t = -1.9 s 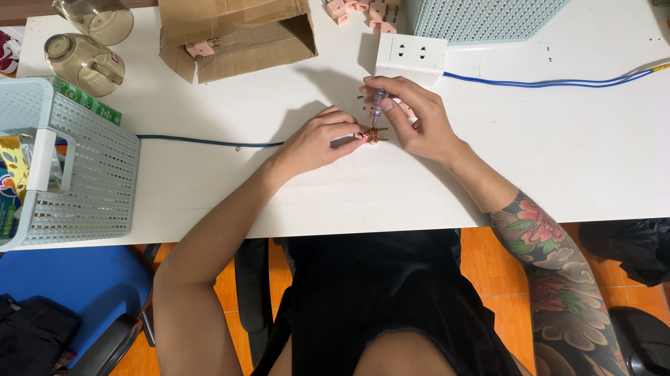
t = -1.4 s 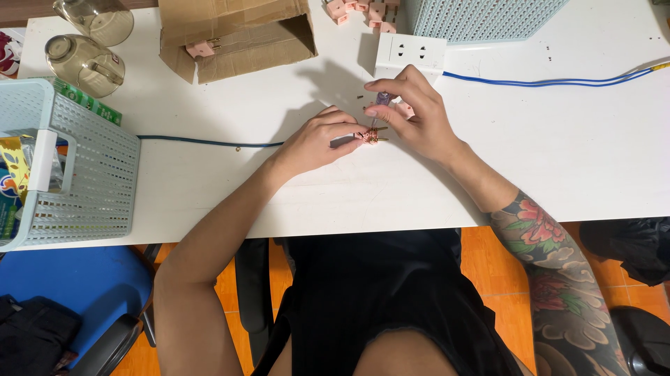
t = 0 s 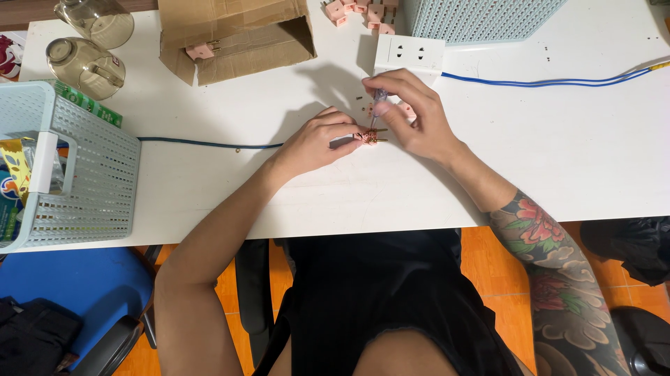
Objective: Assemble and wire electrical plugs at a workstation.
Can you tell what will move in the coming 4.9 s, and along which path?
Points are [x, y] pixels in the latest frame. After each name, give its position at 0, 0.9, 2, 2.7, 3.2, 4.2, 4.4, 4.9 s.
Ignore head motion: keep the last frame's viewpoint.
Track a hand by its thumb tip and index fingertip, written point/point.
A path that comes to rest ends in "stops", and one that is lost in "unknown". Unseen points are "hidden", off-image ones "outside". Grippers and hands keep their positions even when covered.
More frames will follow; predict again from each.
clear purple-handled screwdriver: [378, 104] [378, 105] [405, 135] stops
left hand: [362, 143]/[368, 135] [362, 144]/[367, 134] [366, 145]/[365, 140] [369, 135]/[366, 138] [370, 133]/[367, 133] [366, 129]/[366, 136] stops
right hand: [372, 106]/[366, 86] [374, 103]/[370, 81] [382, 142]/[387, 136] [378, 137]/[377, 130] stops

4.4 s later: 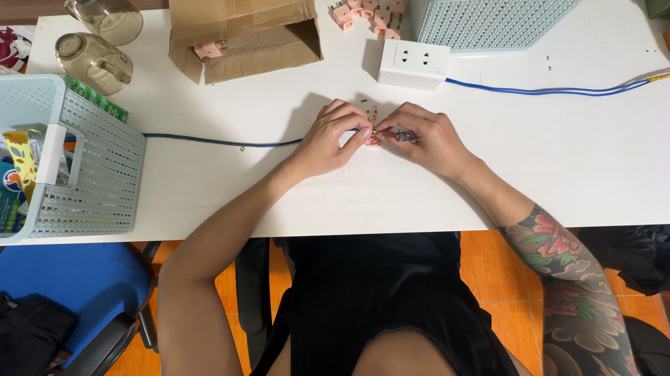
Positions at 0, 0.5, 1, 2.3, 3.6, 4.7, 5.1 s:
left hand: [369, 130]/[369, 138] [368, 130]/[368, 136] [371, 131]/[369, 134] [373, 135]/[370, 139] [367, 143]/[365, 141] [367, 141]/[366, 139] [364, 146]/[364, 140]
right hand: [380, 135]/[378, 128] [380, 134]/[379, 127] [381, 134]/[379, 127] [377, 137]/[378, 130] [385, 146]/[388, 141] [379, 144]/[382, 137] [379, 143]/[380, 138]

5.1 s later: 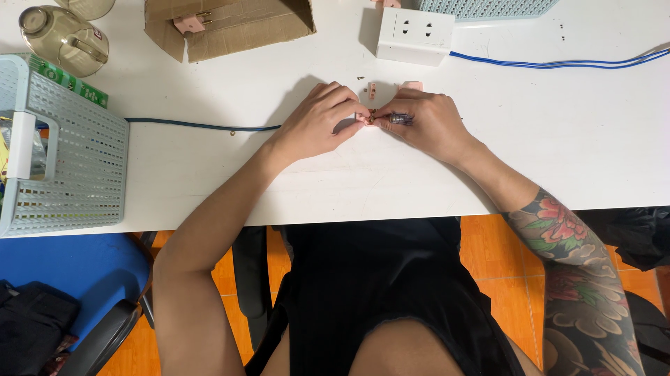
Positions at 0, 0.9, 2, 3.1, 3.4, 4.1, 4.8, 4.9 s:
clear purple-handled screwdriver: [404, 119] [406, 122] [407, 122] [406, 128] [408, 126] [402, 71] [395, 93] [394, 94]
left hand: [362, 124]/[362, 119] [363, 121]/[363, 123] [363, 122]/[362, 123] [363, 120]/[362, 126] [363, 120]/[365, 126] [362, 121]/[376, 121] stops
right hand: [378, 122]/[379, 116] [385, 125]/[386, 120] [385, 126]/[387, 121] [387, 130]/[388, 125] [386, 129]/[389, 124] [399, 78]/[395, 50] [404, 94]/[385, 65] [402, 95]/[384, 67]

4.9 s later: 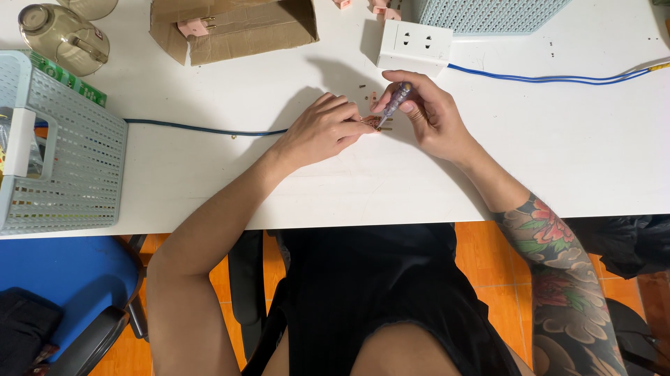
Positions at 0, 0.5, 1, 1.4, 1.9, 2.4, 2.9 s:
clear purple-handled screwdriver: [395, 102] [396, 102] [386, 102] [388, 102] [388, 103] [386, 108] [411, 86]
left hand: [360, 126]/[374, 130] [361, 125]/[372, 130] [360, 124]/[365, 131] [361, 123]/[365, 130] [362, 126]/[364, 129] [361, 124]/[359, 130] [366, 126]/[366, 121]
right hand: [403, 104]/[386, 76] [403, 101]/[386, 74] [385, 106]/[377, 77] [380, 107]/[381, 76] [390, 103]/[383, 85] [390, 115]/[378, 87] [410, 88]/[422, 63]

